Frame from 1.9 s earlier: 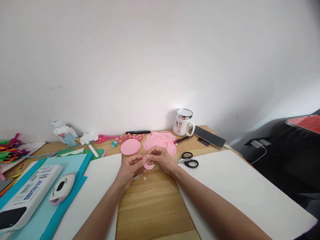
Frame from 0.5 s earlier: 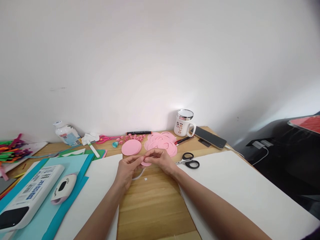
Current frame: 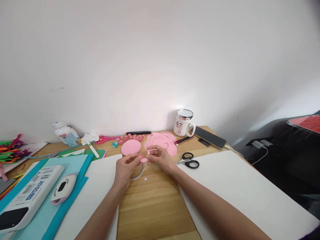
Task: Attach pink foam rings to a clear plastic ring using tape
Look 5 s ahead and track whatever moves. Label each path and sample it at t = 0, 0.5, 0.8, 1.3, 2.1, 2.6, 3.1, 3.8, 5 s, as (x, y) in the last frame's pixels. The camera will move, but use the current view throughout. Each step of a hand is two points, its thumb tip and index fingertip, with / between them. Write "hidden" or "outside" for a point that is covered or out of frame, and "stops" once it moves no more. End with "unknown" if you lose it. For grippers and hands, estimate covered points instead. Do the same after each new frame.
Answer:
left hand: (143, 157)/(142, 156) (151, 163)/(146, 161) (150, 163)/(147, 163) (145, 160)/(145, 160) (142, 160)/(142, 155) (144, 160)/(143, 154) (145, 159)/(142, 153) (144, 157)/(141, 152) (145, 161)/(143, 160)
right hand: (147, 157)/(147, 150) (147, 159)/(148, 152) (147, 158)/(146, 154) (146, 161)/(144, 158) stops

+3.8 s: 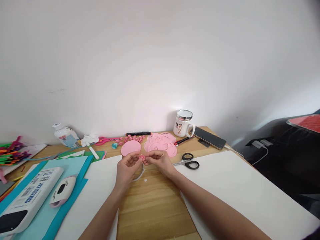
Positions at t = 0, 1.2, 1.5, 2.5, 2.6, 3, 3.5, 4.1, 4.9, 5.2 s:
left hand: (144, 158)/(141, 153) (145, 162)/(143, 161) (144, 162)/(141, 158) (143, 158)/(142, 156) (144, 159)/(143, 157) (144, 160)/(143, 159) (145, 162)/(145, 161) (144, 160)/(142, 157) (144, 164)/(145, 157) (144, 161)/(142, 153)
right hand: (146, 158)/(143, 157) (144, 161)/(142, 158) (143, 163)/(142, 160) (144, 159)/(143, 158) (144, 159)/(143, 158) (145, 156)/(142, 158) (145, 157)/(144, 159) (144, 159)/(142, 157) (143, 164)/(142, 160) (146, 158)/(145, 157)

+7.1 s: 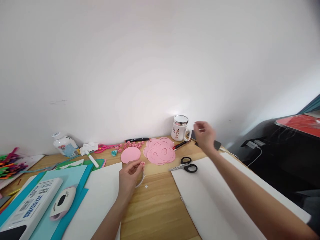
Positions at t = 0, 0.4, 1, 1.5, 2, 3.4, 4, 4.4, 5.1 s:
left hand: (144, 164)/(144, 161) (138, 161)/(137, 158) (142, 162)/(140, 159) (141, 162)/(139, 158) (142, 163)/(140, 160) (142, 164)/(141, 161) (141, 165)/(143, 163) (143, 166)/(143, 161) (145, 166)/(142, 159)
right hand: (195, 126)/(194, 124) (142, 160)/(142, 158) (143, 160)/(141, 165) (143, 159)/(143, 164) (144, 159)/(143, 164) (143, 162)/(141, 164) (143, 166)/(139, 165) (144, 165)/(141, 167) (145, 165)/(142, 166)

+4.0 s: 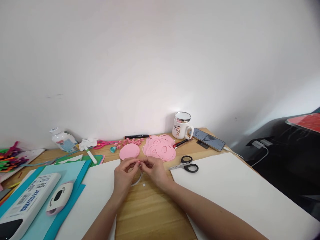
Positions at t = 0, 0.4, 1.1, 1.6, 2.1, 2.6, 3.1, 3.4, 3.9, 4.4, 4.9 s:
thin white tape roll: (136, 178) (136, 178) (136, 178) (136, 178) (136, 178) (136, 178) (136, 179) (135, 180) (133, 177) (131, 172) (131, 171)
left hand: (139, 163)/(141, 161) (141, 164)/(141, 159) (143, 164)/(140, 157) (140, 163)/(142, 160) (139, 163)/(140, 159) (136, 162)/(138, 158) (137, 164)/(141, 163) (137, 164)/(140, 164) (133, 160)/(134, 157) stops
right hand: (141, 164)/(137, 163) (142, 164)/(139, 165) (142, 163)/(140, 164) (142, 163)/(138, 164) (141, 163)/(137, 163) (147, 175)/(140, 174) (146, 182)/(143, 174) (144, 182)/(142, 176) (140, 176)/(141, 169) (132, 173)/(137, 163) (131, 173)/(136, 167)

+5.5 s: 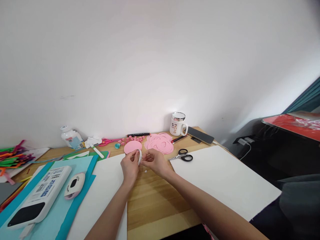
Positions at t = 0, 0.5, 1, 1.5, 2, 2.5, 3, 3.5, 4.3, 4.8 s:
black-handled scissors: (182, 156) (182, 156) (182, 156) (182, 156) (179, 155) (153, 162) (150, 161) (152, 160) stops
right hand: (140, 163)/(143, 159) (140, 164)/(140, 162) (142, 164)/(145, 166) (157, 147)/(152, 144) (187, 153)/(177, 152) (151, 172)/(149, 158) (148, 172)/(145, 161) (150, 171)/(148, 161) stops

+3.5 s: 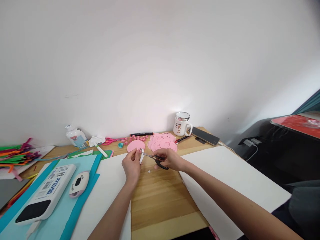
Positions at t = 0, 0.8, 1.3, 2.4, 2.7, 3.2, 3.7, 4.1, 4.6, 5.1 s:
pink paper spiral: hidden hidden hidden hidden (144, 154) (151, 155) stops
thin white tape roll: (142, 157) (142, 157) (141, 157) (146, 162) (148, 164) stops
black-handled scissors: (156, 159) (155, 159) (155, 159) (177, 162) (177, 163) (180, 162) (185, 158) stops
left hand: (140, 150)/(139, 149) (140, 150)/(139, 148) (140, 150)/(139, 148) (144, 155)/(147, 154) (147, 153)/(148, 152) (153, 155)/(153, 153) (152, 155)/(153, 152) (154, 154)/(154, 153) (152, 154)/(151, 153) (152, 153)/(150, 152)
right hand: (154, 171)/(152, 161) (153, 172)/(151, 160) (154, 171)/(152, 160) (177, 158)/(174, 160) (176, 159)/(175, 161) (171, 154)/(173, 157) (155, 154)/(154, 158) (154, 156)/(154, 158) (152, 156)/(154, 155) (153, 153)/(154, 154)

